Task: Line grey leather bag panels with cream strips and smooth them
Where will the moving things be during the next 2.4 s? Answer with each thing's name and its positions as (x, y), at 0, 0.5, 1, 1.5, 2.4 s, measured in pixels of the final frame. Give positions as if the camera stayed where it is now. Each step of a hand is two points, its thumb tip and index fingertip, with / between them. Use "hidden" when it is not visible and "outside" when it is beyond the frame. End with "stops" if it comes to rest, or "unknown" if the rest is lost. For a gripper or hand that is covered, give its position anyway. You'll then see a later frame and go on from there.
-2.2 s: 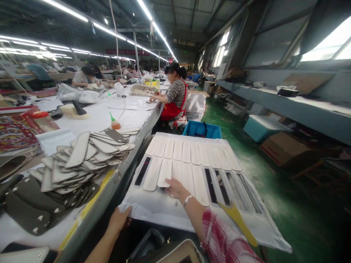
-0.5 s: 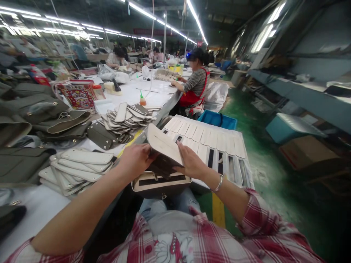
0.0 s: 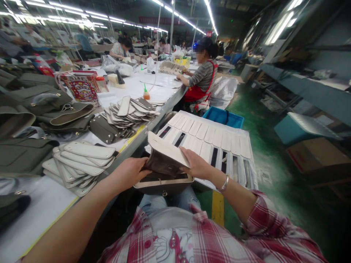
cream strip with hanging brown lining: (168, 150) (160, 164) (161, 175) (162, 178) (159, 176)
left hand: (149, 170)/(149, 168) (137, 169)/(139, 167) (143, 171)/(142, 167) (143, 174)/(142, 164) (164, 194)/(171, 176)
right hand: (180, 169)/(179, 148) (178, 174)/(173, 154) (180, 182)/(171, 167) (179, 185)/(169, 169) (177, 185)/(168, 168)

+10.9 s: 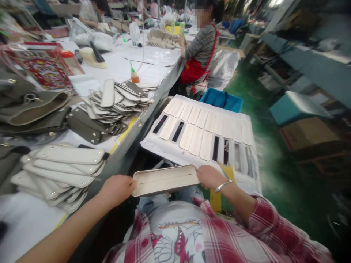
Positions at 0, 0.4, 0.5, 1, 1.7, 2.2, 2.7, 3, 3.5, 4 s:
left hand: (136, 182)/(129, 192) (133, 182)/(130, 192) (134, 183)/(129, 191) (133, 174)/(131, 190) (133, 191)/(135, 192) (134, 191)/(133, 193) (136, 182)/(136, 192) (135, 179)/(133, 194) (138, 183)/(135, 194) (138, 182)/(134, 192)
right hand: (198, 174)/(203, 183) (197, 174)/(198, 176) (198, 175)/(198, 176) (199, 176)/(200, 179) (203, 178)/(202, 181) (201, 174)/(204, 187) unknown

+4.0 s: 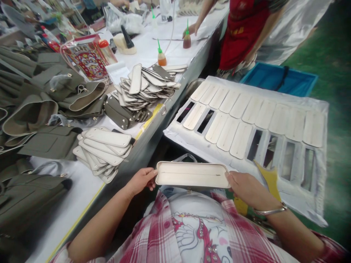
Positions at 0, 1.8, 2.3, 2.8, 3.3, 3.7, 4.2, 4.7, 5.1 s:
cream strip with hanging brown lining: (192, 175) (191, 176) (193, 179) (199, 185) (193, 179) (192, 180) (189, 179) (190, 179) (192, 178)
grey leather bag body: (192, 185) (190, 167) (194, 168) (196, 180) (192, 175) (195, 170) (185, 169) (188, 172) (188, 166)
left hand: (159, 170)/(155, 179) (165, 170)/(162, 173) (182, 170)/(185, 159) (203, 174)/(213, 172) (203, 174)/(211, 167) (183, 170)/(194, 167) (162, 170)/(174, 165) (160, 171)/(169, 167) (163, 171)/(172, 169)
right hand: (231, 180)/(229, 182) (221, 174)/(232, 181) (224, 175)/(223, 164) (221, 173)/(217, 173) (217, 171)/(217, 173) (209, 169)/(204, 168) (185, 166)/(180, 167) (168, 166)/(165, 167) (204, 168)/(197, 164)

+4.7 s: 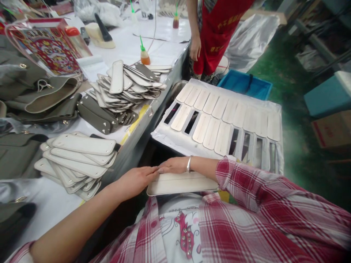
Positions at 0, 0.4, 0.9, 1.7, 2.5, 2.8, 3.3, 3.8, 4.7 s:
grey leather bag body: (180, 176) (180, 170) (180, 173) (180, 173) (181, 170) (181, 170) (180, 169) (183, 171) (178, 188)
left hand: (151, 179)/(160, 173) (154, 178)/(163, 175) (202, 194)/(199, 195) (203, 190)/(201, 189) (201, 189)/(199, 187) (189, 189)/(186, 188) (186, 187)/(183, 186) (168, 191)/(166, 192) (152, 193)/(156, 191)
right hand: (159, 172)/(155, 173) (195, 170)/(187, 167) (216, 194)/(213, 194) (217, 193)/(214, 195) (205, 184)/(202, 198) (203, 182)/(198, 194) (192, 184)/(188, 198) (183, 185)/(179, 199) (155, 191)/(156, 208)

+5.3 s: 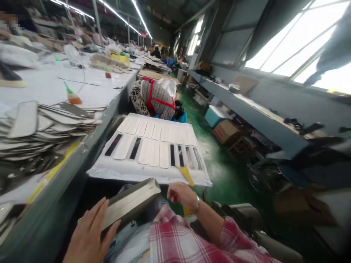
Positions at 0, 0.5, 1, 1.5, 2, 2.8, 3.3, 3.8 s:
cream strip with hanging brown lining: (127, 205) (121, 206) (144, 193) (123, 203) (119, 206) (119, 211) stops
grey leather bag body: (132, 212) (127, 210) (150, 196) (119, 197) (116, 201) (114, 205) stops
yellow plastic scraper: (186, 175) (184, 169) (182, 163) (162, 184) (162, 178) (163, 177) stops
left hand: (111, 225)/(110, 203) (142, 204)/(140, 184) (148, 202)/(147, 177) (147, 175)/(154, 179) (144, 172)/(154, 182) (144, 176)/(145, 190) (144, 178)/(146, 190) (144, 179)/(147, 192)

